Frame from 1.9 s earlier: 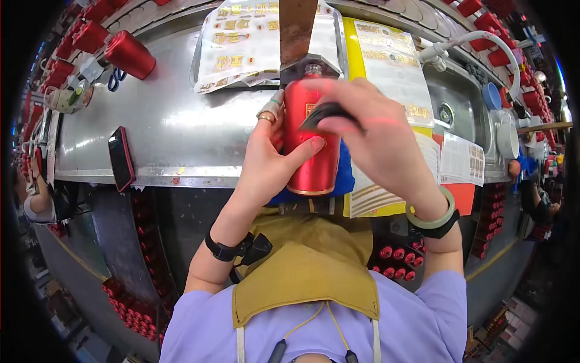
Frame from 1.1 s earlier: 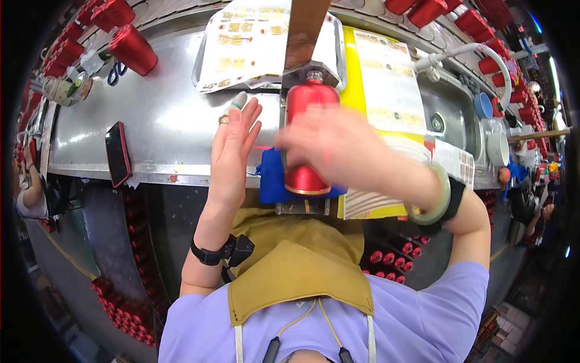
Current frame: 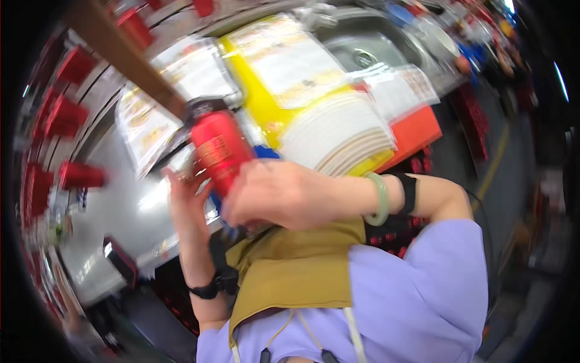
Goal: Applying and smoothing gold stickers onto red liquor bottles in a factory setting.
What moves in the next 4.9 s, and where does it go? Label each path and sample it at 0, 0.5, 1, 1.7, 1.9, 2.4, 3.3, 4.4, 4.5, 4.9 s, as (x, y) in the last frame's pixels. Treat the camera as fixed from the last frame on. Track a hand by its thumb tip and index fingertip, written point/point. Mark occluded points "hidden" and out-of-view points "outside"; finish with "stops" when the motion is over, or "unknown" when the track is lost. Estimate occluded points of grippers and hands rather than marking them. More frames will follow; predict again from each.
red liquor bottle: (223, 151) (301, 208) (407, 214) hidden hidden hidden hidden hidden hidden hidden
red liquor bottle: hidden hidden hidden hidden hidden (137, 31) (87, 184) (100, 207) stops
red liquor bottle: hidden hidden hidden hidden hidden (162, 10) outside (155, 213) (157, 214) (174, 212)
dark green scraper: hidden (342, 170) (413, 226) hidden hidden hidden outside hidden hidden (184, 203)
left hand: (164, 169)/(194, 153) (270, 232)/(240, 149) (355, 177)/(337, 122) (173, 188)/(154, 161) (91, 172)/(79, 157) (140, 34)/(112, 24) (99, 175)/(72, 166) (203, 231)/(133, 180) (204, 227)/(138, 181) (217, 229)/(159, 180)
right hand: (255, 215)/(247, 215) (331, 180)/(341, 160) (410, 219)/(410, 220) (417, 192)/(416, 190) (461, 112)/(457, 107) (164, 9)/outside (278, 17)/outside (181, 232)/(145, 199) (182, 232)/(146, 198) (194, 241)/(166, 190)

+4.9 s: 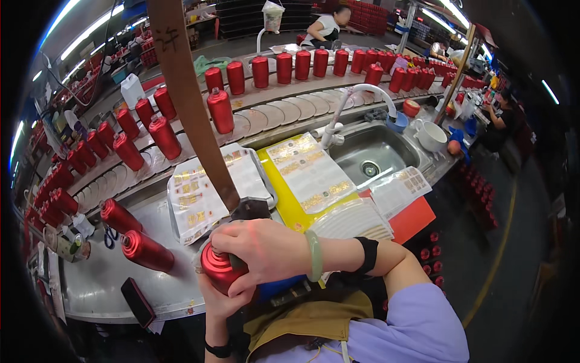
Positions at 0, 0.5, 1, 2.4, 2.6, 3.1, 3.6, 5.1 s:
red liquor bottle: (225, 268) (258, 276) (306, 162) (238, 107) (238, 107) (238, 107) hidden hidden
red liquor bottle: hidden hidden hidden (142, 157) (151, 221) (273, 257) (268, 244) (267, 245)
dark green scraper: (237, 261) (284, 267) hidden (268, 93) (287, 150) (293, 166) (297, 178) hidden
left hand: (250, 290)/(210, 246) (278, 309)/(251, 247) (173, 218)/(162, 198) (142, 142)/(116, 144) (140, 219)/(119, 200) (256, 238)/(254, 230) (280, 241)/(249, 227) (269, 244)/(248, 227)
right hand: (238, 288)/(225, 250) (286, 297)/(263, 257) (327, 188)/(332, 149) (254, 100)/(255, 95) (268, 163)/(267, 155) (279, 266)/(280, 225) (276, 188)/(279, 187) (246, 174)/(248, 173)

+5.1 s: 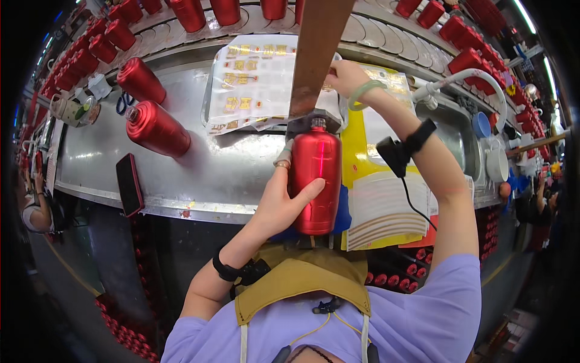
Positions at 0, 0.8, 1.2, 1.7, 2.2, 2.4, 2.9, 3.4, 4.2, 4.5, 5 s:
dark green scraper: hidden (360, 137) (352, 143) (351, 142) (360, 158) (354, 168) (354, 168) (353, 149) (371, 178) (371, 145) (320, 124)
left hand: (321, 181)/(300, 144) (326, 188)/(295, 140) (322, 186)/(294, 142) (320, 185)/(295, 144) (311, 170)/(288, 138) (313, 166)/(291, 137) (313, 167)/(289, 137) (321, 173)/(293, 138) (135, 178)/(117, 183) (176, 176)/(147, 163) (327, 166)/(292, 132)
right hand: (321, 79)/(322, 79) (329, 133)/(331, 126) (317, 141)/(323, 136) (315, 138)/(322, 136) (331, 144)/(331, 132) (322, 163)/(332, 136) (322, 162)/(331, 135) (325, 141)/(328, 135) (367, 137)/(353, 131) (367, 134)/(363, 119) (329, 116)/(316, 101)

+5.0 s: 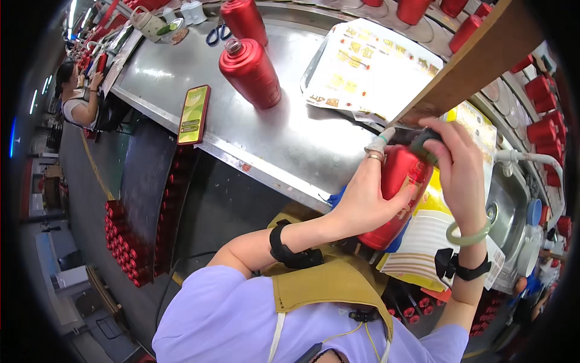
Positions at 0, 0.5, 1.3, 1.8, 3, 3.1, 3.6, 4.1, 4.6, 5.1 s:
dark green scraper: (424, 145) (453, 164) (436, 175) (427, 207) (447, 187) (451, 169) (386, 242) (428, 200) (439, 202) (471, 184)
left hand: (410, 187)/(390, 138) (402, 159)/(396, 139) (400, 147)/(399, 138) (396, 204)/(386, 145) (396, 201)/(387, 148) (393, 189)/(383, 147) (374, 171)/(377, 145) (379, 244)/(392, 197) (378, 238)/(403, 194) (391, 223)/(408, 179)
right hand: (435, 141)/(431, 122) (459, 148)/(454, 138) (416, 166)/(422, 156) (399, 205)/(427, 167) (449, 184)/(460, 156) (451, 180)/(463, 154) (379, 260)/(373, 259) (424, 206)/(440, 189) (438, 202)/(451, 191) (464, 184)/(470, 174)

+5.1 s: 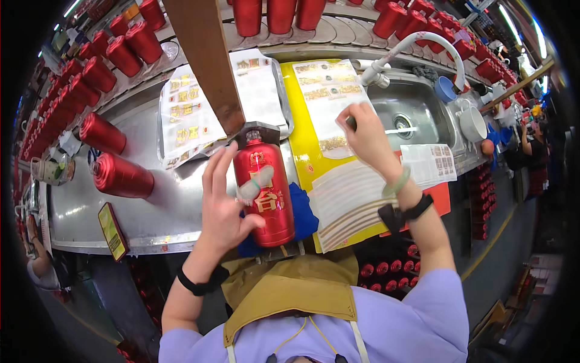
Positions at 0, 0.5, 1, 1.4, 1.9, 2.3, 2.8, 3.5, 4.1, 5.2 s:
dark green scraper: (351, 123) (347, 138) (342, 162) (333, 194) (322, 205) stops
gold band sticker with green seal: hidden (348, 109) (324, 147) (272, 228) (276, 220) stops
left hand: (276, 216)/(267, 171) (235, 234)/(224, 178) (194, 206)/(219, 159) (246, 224)/(256, 201) (249, 217)/(243, 199) stops
right hand: (344, 128)/(343, 115) (366, 108)/(372, 101) (358, 113)/(370, 121) (294, 211)/(300, 208) (297, 208)/(301, 204) (295, 209)/(299, 207) (295, 208)/(300, 205) (292, 210)/(299, 207) (292, 210)/(300, 208) (294, 213)/(304, 196)

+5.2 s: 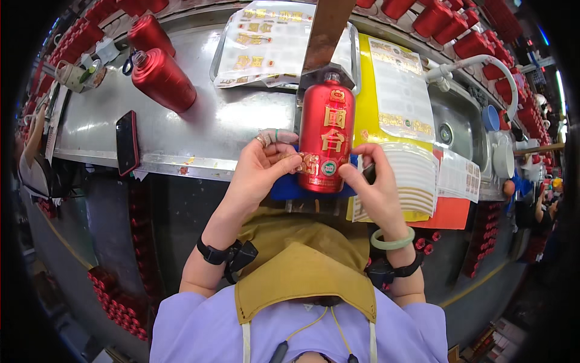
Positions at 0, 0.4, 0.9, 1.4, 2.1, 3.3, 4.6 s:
dark green scraper: (369, 172) (367, 172) (374, 183) (370, 179) (362, 170) (373, 162) (370, 161)
gold Chinese character sticker: (334, 119) (334, 119) (334, 119) (336, 107) (309, 113) (311, 115) (342, 119)
gold band sticker with green seal: (329, 168) (330, 167) (330, 168) (334, 159) (309, 164) (310, 164) (329, 166)
left hand: (297, 158)/(293, 139) (299, 157)/(295, 139) (286, 163)/(273, 129) (316, 199)/(304, 158) (310, 185)/(303, 155) (314, 179)/(294, 126) (316, 188)/(302, 129)
right hand: (345, 169)/(356, 156) (335, 170)/(353, 159) (334, 190)/(365, 133) (320, 193)/(360, 127) (331, 167)/(341, 137) (377, 154)/(380, 140) (374, 153)/(374, 140)

